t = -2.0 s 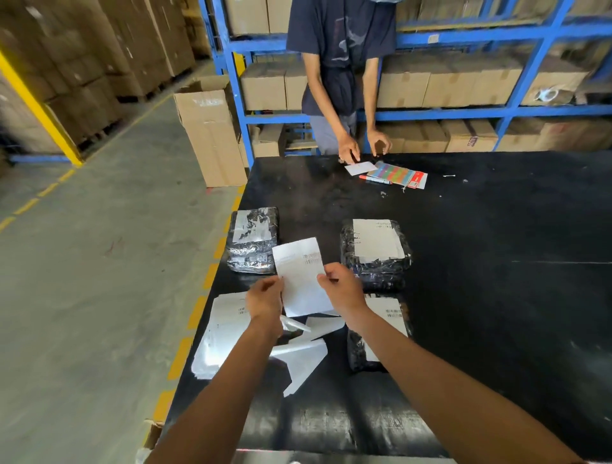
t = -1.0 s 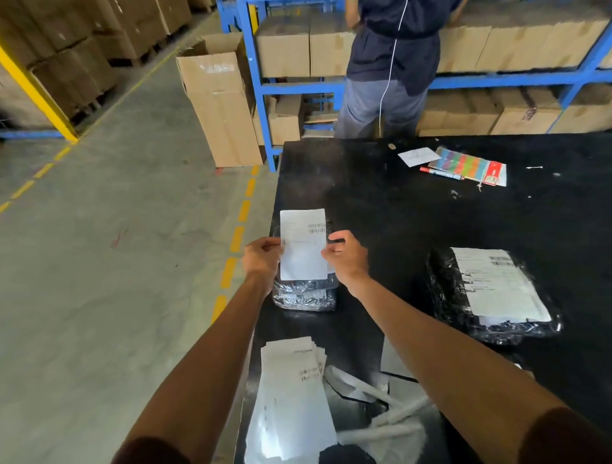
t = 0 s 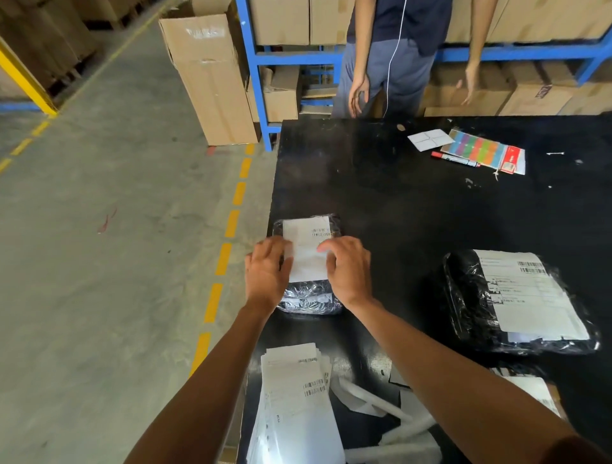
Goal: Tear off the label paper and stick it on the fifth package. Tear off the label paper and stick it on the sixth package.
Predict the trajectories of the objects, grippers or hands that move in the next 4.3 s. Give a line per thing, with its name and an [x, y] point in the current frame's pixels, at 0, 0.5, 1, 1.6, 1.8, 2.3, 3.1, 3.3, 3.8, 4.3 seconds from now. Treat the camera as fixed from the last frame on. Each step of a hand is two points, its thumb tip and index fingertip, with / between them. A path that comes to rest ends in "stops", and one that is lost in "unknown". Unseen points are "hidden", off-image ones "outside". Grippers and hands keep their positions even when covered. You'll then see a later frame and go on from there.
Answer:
white shipping label: [308, 248] [306, 241] [309, 249] [338, 246] [342, 260] [420, 346] outside outside outside outside
black plastic-wrapped package: [308, 256] [308, 256] [308, 257] [325, 251] [335, 262] [386, 325] [561, 463] [559, 447] outside outside
left hand: [289, 256]/[290, 240] [296, 226]/[294, 215] [303, 282]/[285, 240] [299, 255]/[292, 237] [297, 271]/[298, 255] [318, 316]/[311, 284] [344, 354]/[332, 309] [346, 363]/[337, 316] [335, 367]/[333, 338] [294, 405]/[278, 370]
right hand: [332, 257]/[320, 248] [315, 226]/[313, 212] [320, 275]/[326, 244] [354, 240]/[345, 262] [362, 242]/[357, 269] [428, 303]/[414, 308] [606, 431]/[569, 426] [609, 417]/[578, 413] [454, 382]/[443, 366] [315, 405]/[323, 399]

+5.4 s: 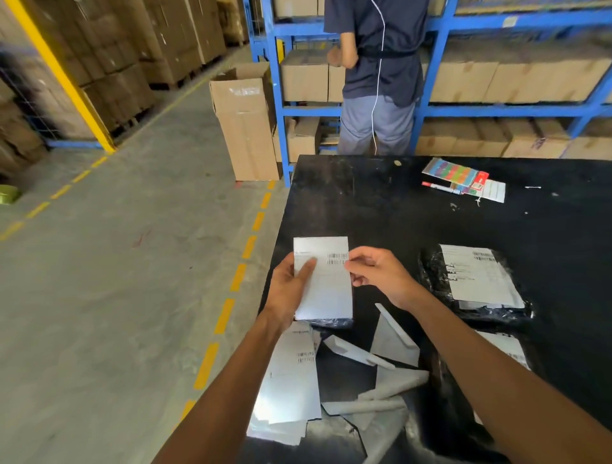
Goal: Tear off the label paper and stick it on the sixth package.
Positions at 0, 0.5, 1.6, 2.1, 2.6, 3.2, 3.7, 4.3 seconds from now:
white shipping label: [322, 277] [334, 275] [326, 232] [319, 250] [318, 257] [318, 257] [325, 253] [356, 252]
left hand: [317, 260]/[315, 256] [329, 251]/[331, 251] [336, 244]/[333, 233] [324, 225]/[319, 223] [326, 234]/[321, 231] [326, 234]/[321, 233] [336, 229]/[309, 203] [345, 220]/[342, 224]
right hand: [347, 268]/[344, 264] [350, 243]/[346, 236] [357, 212]/[348, 208] [350, 227]/[342, 227] [350, 229]/[344, 231] [351, 230]/[348, 233] [349, 229]/[347, 241] [346, 228]/[343, 234]

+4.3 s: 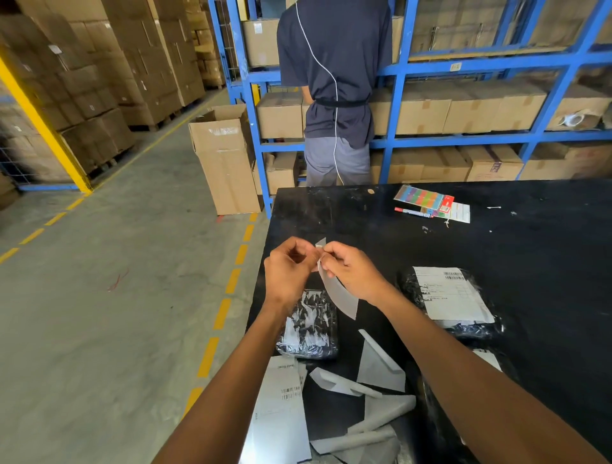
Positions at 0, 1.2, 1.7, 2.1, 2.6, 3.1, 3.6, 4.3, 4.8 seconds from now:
white shipping label: [333, 279] [309, 235] [302, 247] [279, 266] [297, 280] [317, 293] [303, 309] stops
translucent label backing paper: hidden [328, 265] [366, 251] [373, 350] [348, 432] stops
left hand: [320, 250]/[317, 254] [297, 237]/[298, 237] [268, 251]/[270, 250] [254, 272]/[256, 272] [279, 279]/[280, 277] [283, 275]/[288, 276] [287, 301]/[283, 292] [289, 297]/[284, 288] [292, 304]/[285, 290]
right hand: [322, 257]/[319, 263] [330, 232]/[333, 234] [406, 246]/[397, 242] [374, 325]/[367, 334] [342, 308]/[344, 290] [319, 294]/[328, 297] [319, 313]/[321, 312] [319, 322]/[324, 319] [319, 326]/[322, 319]

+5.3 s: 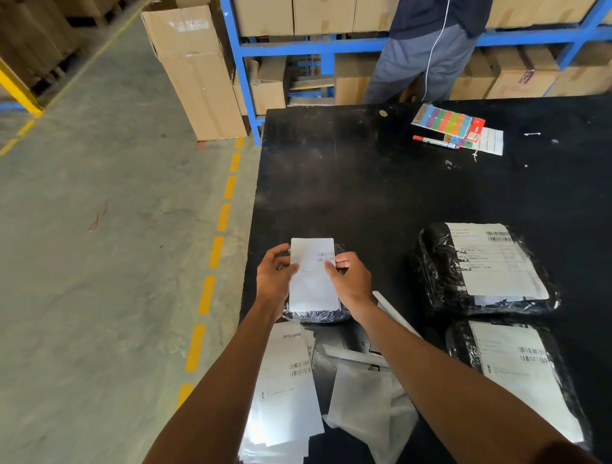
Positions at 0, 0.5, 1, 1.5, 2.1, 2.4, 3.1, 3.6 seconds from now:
white shipping label: [313, 275] [311, 273] [314, 273] [312, 275] [319, 282] [325, 273] [478, 342] [531, 377]
black plastic-wrapped package: [316, 288] [316, 288] [316, 288] [316, 288] [322, 288] [331, 274] [471, 344] [522, 380]
left hand: [297, 264]/[289, 249] [297, 258]/[287, 243] [301, 264]/[302, 260] [302, 253]/[302, 236] [301, 279]/[285, 262] [307, 274]/[294, 263] [373, 367]/[363, 340] [371, 383]/[363, 348]
right hand: [326, 263]/[333, 262] [328, 257]/[329, 254] [329, 260]/[334, 245] [326, 251]/[329, 233] [346, 268]/[350, 284] [339, 246]/[351, 256] [525, 323]/[508, 312] [592, 359]/[557, 346]

